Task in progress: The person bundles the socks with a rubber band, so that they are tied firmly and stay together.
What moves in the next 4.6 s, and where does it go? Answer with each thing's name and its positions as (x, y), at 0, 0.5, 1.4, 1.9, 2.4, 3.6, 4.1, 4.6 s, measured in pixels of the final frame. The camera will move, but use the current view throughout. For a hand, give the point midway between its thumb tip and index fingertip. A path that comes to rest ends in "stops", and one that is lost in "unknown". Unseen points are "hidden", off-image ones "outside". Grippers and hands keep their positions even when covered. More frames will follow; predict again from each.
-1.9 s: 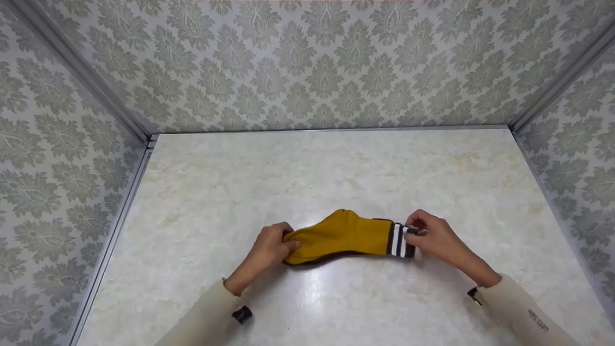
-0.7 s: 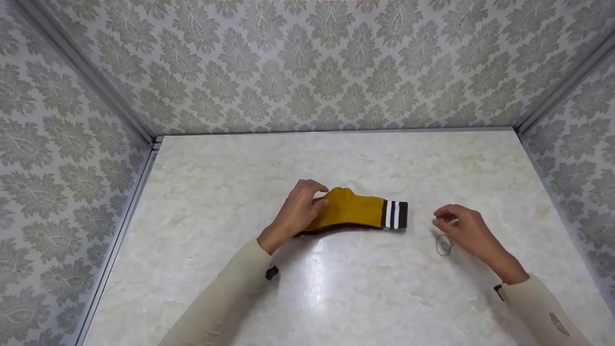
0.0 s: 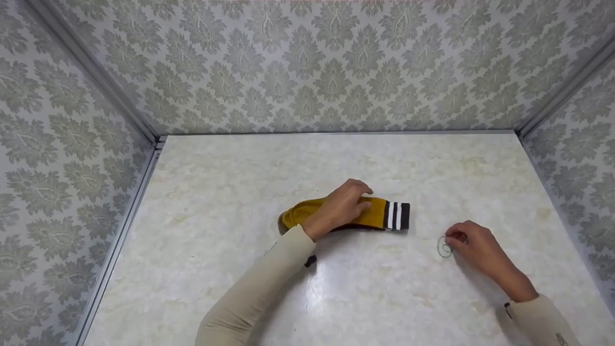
thin green rubber band: (445, 247) (444, 247) (440, 223) (430, 221) (401, 210) (393, 214) stops
left hand: (365, 196) (368, 203) (367, 204) (372, 206) (374, 209) (374, 200) (383, 202) (383, 208)
right hand: (438, 237) (439, 240) (432, 207) (416, 212) (392, 208) (388, 207) stops

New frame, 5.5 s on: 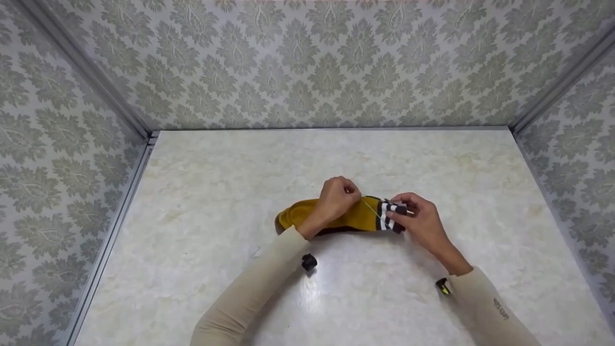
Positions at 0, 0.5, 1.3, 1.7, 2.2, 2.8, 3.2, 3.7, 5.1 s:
thin green rubber band: (372, 206) (376, 211) (385, 199) (377, 194) (375, 199) (368, 216) (364, 214) (358, 232) (377, 214)
left hand: (353, 193) (368, 197) (366, 184) (363, 181) (363, 182) (361, 181) (361, 181) (361, 184) (357, 184)
right hand: (383, 206) (382, 202) (394, 203) (381, 198) (377, 206) (374, 234) (365, 230) (348, 276) (376, 198)

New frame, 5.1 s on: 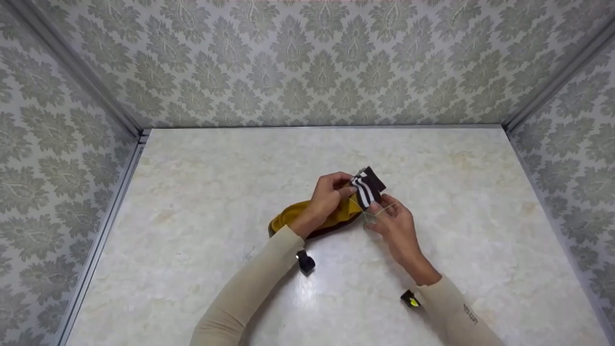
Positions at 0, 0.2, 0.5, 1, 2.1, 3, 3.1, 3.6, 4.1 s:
stack of socks, mustard yellow with striped cuff: (332, 210) (331, 211) (332, 216) (331, 219) (332, 216) (332, 221) (334, 221) (339, 221) (338, 224)
thin green rubber band: (372, 212) (371, 211) (381, 203) (383, 209) (378, 210) (369, 208) (366, 208) (364, 211) (370, 222)
left hand: (352, 183) (354, 185) (359, 194) (365, 204) (365, 212) (362, 197) (358, 195) (343, 197) (361, 211)
right hand: (371, 197) (370, 195) (378, 190) (365, 203) (369, 212) (367, 211) (368, 210) (380, 210) (374, 213)

